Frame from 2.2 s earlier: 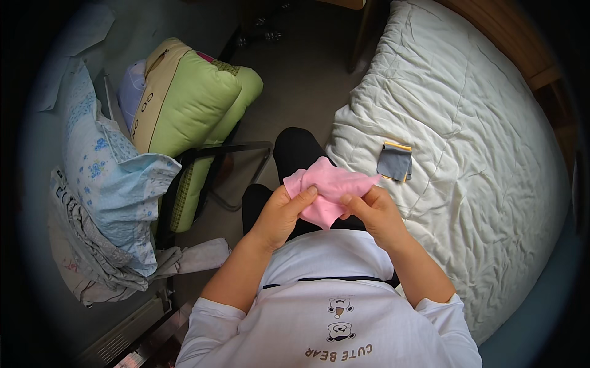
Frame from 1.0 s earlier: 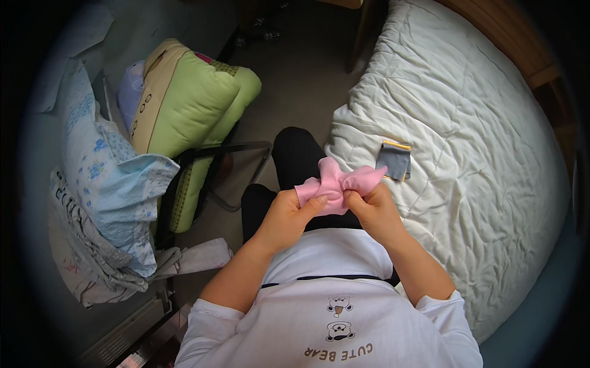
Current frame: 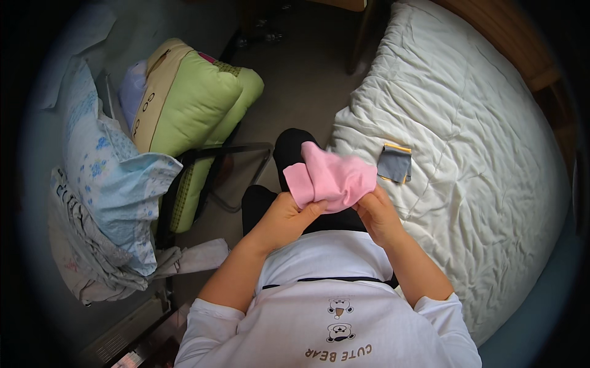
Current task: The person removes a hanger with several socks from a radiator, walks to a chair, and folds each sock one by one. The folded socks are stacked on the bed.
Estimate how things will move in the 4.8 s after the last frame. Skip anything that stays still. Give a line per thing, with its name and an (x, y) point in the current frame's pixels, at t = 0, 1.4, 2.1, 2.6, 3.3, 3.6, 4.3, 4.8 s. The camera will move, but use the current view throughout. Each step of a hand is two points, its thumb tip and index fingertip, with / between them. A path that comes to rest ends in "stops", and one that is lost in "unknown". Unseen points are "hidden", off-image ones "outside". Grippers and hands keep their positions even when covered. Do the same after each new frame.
pink cloth: (332, 180) (365, 171) (329, 186) (317, 189) (323, 179) (326, 182) (330, 195) (313, 203)
left hand: (324, 204)/(331, 196) (306, 194)/(311, 186) (293, 163)/(312, 161) (278, 165)/(298, 158) (292, 186)/(293, 167) (287, 188)/(294, 178) (284, 188)/(292, 164) (303, 201)/(316, 172)
right hand: (354, 190)/(343, 176) (384, 167)/(371, 161) (380, 173)/(348, 178) (358, 188)/(341, 186) (366, 180)/(352, 174) (372, 179)/(358, 173) (377, 171)/(360, 167) (343, 197)/(341, 174)

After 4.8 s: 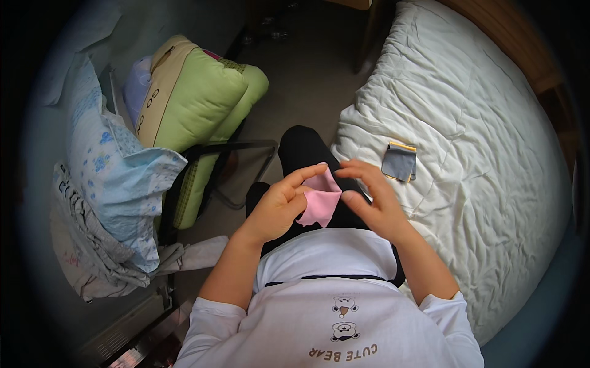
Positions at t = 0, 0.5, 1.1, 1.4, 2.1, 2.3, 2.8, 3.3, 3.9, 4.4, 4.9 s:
pink cloth: (319, 200) (327, 204) (325, 205) (326, 205) (329, 209) (330, 213) (334, 217) (335, 217) (340, 208) (345, 203) (341, 187)
left hand: (309, 197)/(323, 169) (321, 201)/(327, 169) (323, 209)/(333, 185) (325, 207)/(333, 184) (323, 207)/(333, 184) (323, 209)/(333, 186) (323, 212)/(335, 190) (317, 210)/(332, 189) (318, 210)/(331, 181) (306, 183)/(320, 173) (317, 187)/(319, 182)
right hand: (349, 195)/(347, 172) (336, 207)/(334, 210) (337, 210)/(334, 212) (338, 209)/(335, 212) (341, 205)/(334, 211) (341, 206)/(336, 214) (343, 207)/(338, 216) (343, 207)/(338, 216) (351, 195)/(347, 205) (354, 191)/(347, 198) (361, 185)/(350, 186)

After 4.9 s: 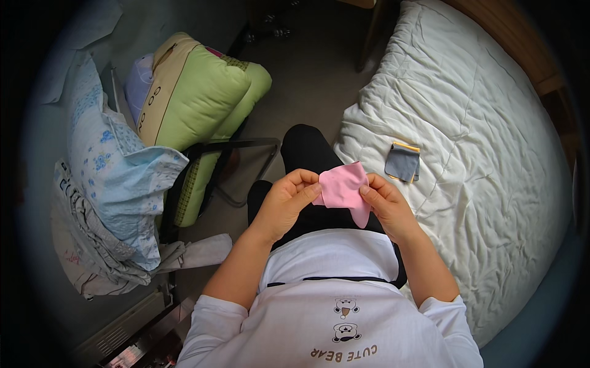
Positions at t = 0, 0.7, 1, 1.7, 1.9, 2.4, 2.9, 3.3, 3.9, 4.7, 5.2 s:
pink cloth: (344, 188) (347, 193) (349, 189) (357, 189) (344, 182) (343, 195) (338, 196) (339, 195) (343, 201) (348, 200) (349, 198)
left hand: (319, 187)/(322, 182) (320, 186)/(323, 176) (318, 188)/(327, 185) (332, 193)/(330, 185) (328, 190)/(324, 185) (316, 175)/(322, 167) (327, 189)/(333, 184) (323, 191)/(333, 184) (319, 193)/(332, 174) (337, 203)/(338, 170) (332, 201)/(333, 171)
right hand: (364, 185)/(352, 187) (364, 186)/(347, 186) (365, 181)/(348, 177) (370, 182)/(352, 175) (362, 186)/(349, 175) (366, 180)/(348, 187) (358, 188)/(342, 187) (361, 190)/(347, 188) (365, 182)/(352, 183) (369, 180)/(360, 181) (372, 180)/(363, 180)

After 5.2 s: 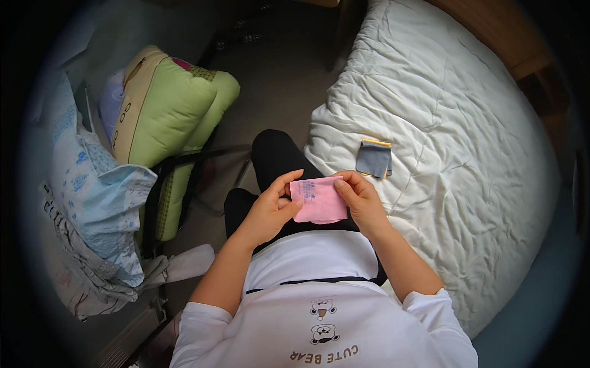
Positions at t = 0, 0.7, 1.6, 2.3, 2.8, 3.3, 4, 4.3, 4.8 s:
pink cloth: (319, 200) (372, 162) (359, 145) (402, 126) (302, 140) (307, 159) (301, 33) outside outside
folded gray and yellow cloths: (374, 157) (374, 157) (360, 136) (402, 115) (296, 109) (275, 132) outside outside outside
left hand: (301, 205)/(301, 174) (320, 199)/(325, 184) (312, 198)/(317, 183) (304, 194)/(310, 181) (290, 184)/(295, 171) (297, 149)/(294, 140) (279, 24)/(291, 22) outside outside
right hand: (340, 180)/(331, 180) (388, 152)/(391, 148) (357, 146)/(368, 144) (400, 128)/(404, 118) (312, 128)/(303, 123) (315, 148)/(307, 140) (329, 26)/(336, 6) outside (348, 10)/outside

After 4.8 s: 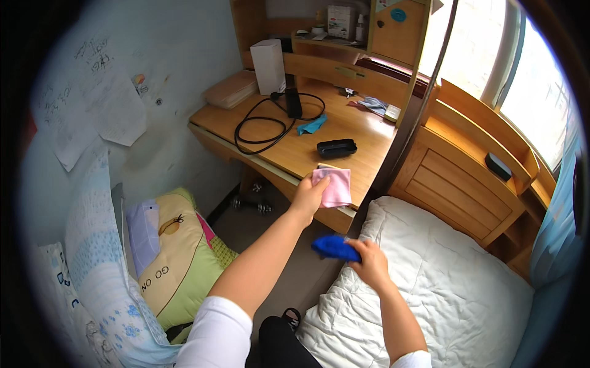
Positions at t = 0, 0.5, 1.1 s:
dark blue towel: (339, 248) (343, 301) (282, 365)
left hand: (328, 179)/(328, 175) (330, 269)/(325, 240) outside/(278, 347)
right hand: (352, 261)/(348, 243) (345, 306)/(351, 287) outside/(286, 361)

